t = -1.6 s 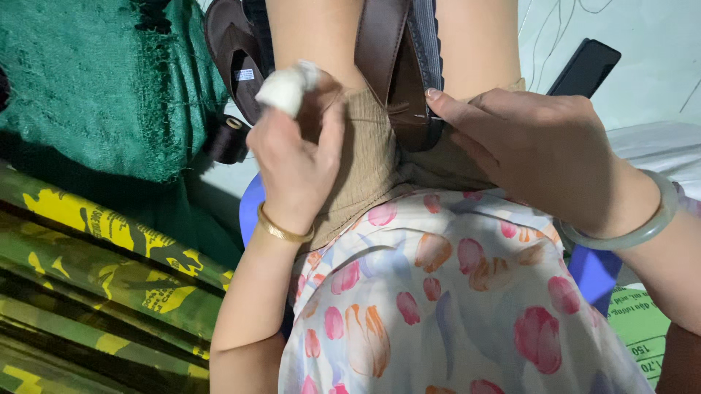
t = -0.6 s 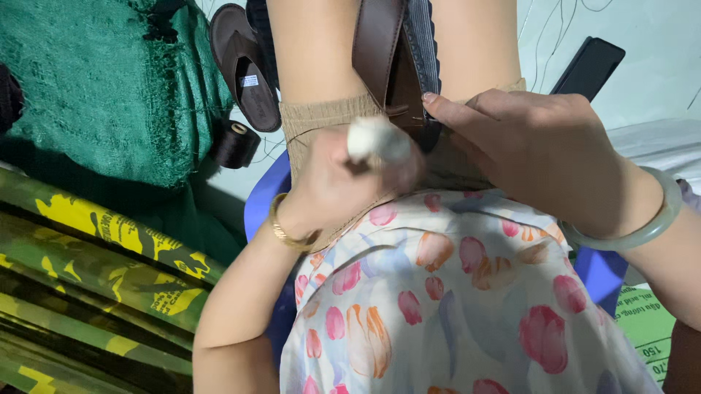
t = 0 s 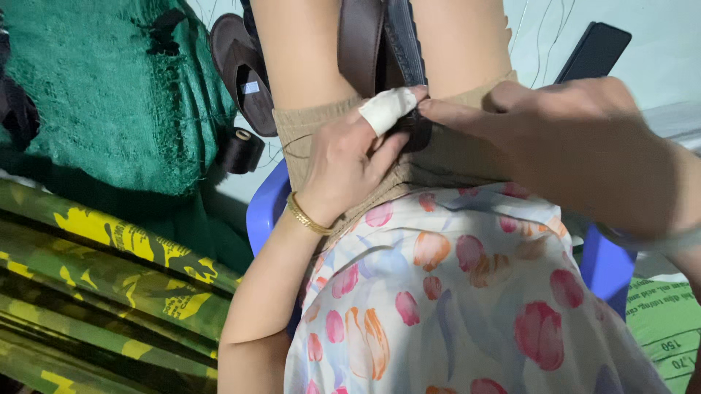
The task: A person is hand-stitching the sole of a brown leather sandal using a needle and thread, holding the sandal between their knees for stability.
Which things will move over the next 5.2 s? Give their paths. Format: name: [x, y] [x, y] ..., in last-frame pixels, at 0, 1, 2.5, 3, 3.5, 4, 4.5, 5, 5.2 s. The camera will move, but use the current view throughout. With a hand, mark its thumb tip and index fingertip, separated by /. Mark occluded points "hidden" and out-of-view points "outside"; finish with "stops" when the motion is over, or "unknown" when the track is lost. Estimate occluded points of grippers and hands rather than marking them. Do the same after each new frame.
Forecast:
brown leather sandal: [386, 60] [389, 62] [371, 43] [378, 67] [377, 59] [371, 66] [377, 56] [375, 58] [372, 62]
stitching awl needle: hidden [486, 134] [569, 71] [472, 102] [455, 105] [442, 116] [440, 114] [521, 126] [532, 107]
dark stitching thread: [298, 139] [335, 92] [465, 90] [326, 120] [326, 120] [299, 121] [316, 104] [326, 90] [318, 99]
left hand: [402, 136]/[415, 94] [388, 139]/[377, 142] [412, 147]/[404, 140] [408, 166]/[357, 189] [410, 149]/[402, 157] [372, 134]/[364, 131] [388, 134]/[389, 120] [382, 118]/[391, 88] [347, 136]/[376, 129]
right hand: [535, 117]/[428, 109] [457, 114]/[451, 134] [497, 83]/[513, 75] [479, 126]/[430, 102] [460, 150]/[427, 119] [433, 136]/[462, 123] [439, 116]/[413, 90] [515, 132]/[466, 98] [479, 127]/[466, 104]

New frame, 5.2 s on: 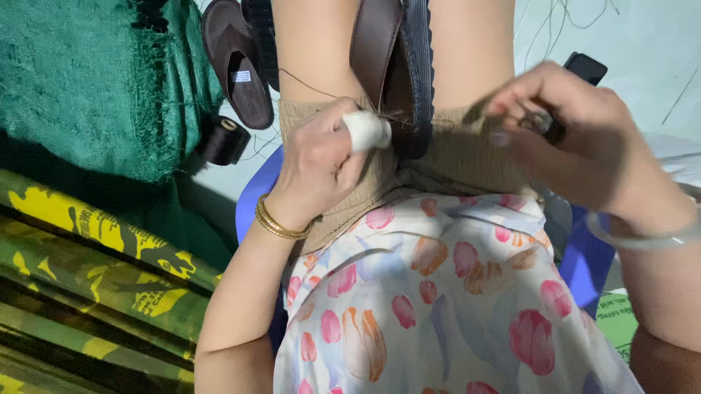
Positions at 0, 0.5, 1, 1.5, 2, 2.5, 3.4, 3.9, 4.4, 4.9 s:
brown leather sandal: [394, 66] [398, 69] [396, 66] [396, 66] [397, 65] [399, 64] [400, 55] [406, 43] [397, 59] [397, 64]
stitching awl needle: [543, 125] [490, 132] [507, 138] [482, 163] [488, 153] [482, 162] [485, 106] [444, 123] [483, 106] [483, 117]
dark stitching thread: [334, 96] [329, 105] [329, 101] [335, 102] [343, 105] [384, 105] [355, 90] [391, 64] [322, 96] [329, 109]
left hand: [360, 137]/[390, 132] [377, 138]/[399, 131] [379, 127]/[397, 104] [392, 122]/[370, 132] [388, 132]/[367, 142] [411, 152]/[407, 158] [278, 52]/[269, 58] outside [171, 68]/[168, 70] [436, 155]/[400, 155]
right hand: [491, 139]/[481, 116] [451, 133]/[460, 148] [479, 132]/[485, 156] [470, 125]/[453, 137] [450, 148]/[428, 144] [448, 150]/[435, 136] [451, 96]/[468, 112] [411, 101]/[432, 128] [502, 123]/[465, 94] [488, 128]/[441, 103]

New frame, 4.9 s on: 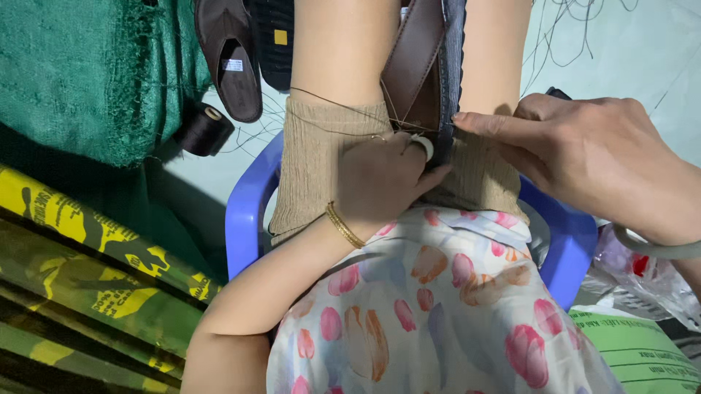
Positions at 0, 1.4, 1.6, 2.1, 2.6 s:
stitching awl needle: [504, 136] hidden [472, 128] hidden hidden
dark stitching thread: [348, 108] [328, 106] [328, 113] stops
left hand: [450, 167]/[414, 163] [420, 140]/[423, 149] [438, 150]/[441, 140] [435, 145]/[450, 92] [439, 127]/[438, 96]
right hand: [506, 146]/[465, 117] [476, 137]/[459, 108] [474, 134]/[461, 100] [519, 128]/[457, 112] [560, 182]/[521, 145]

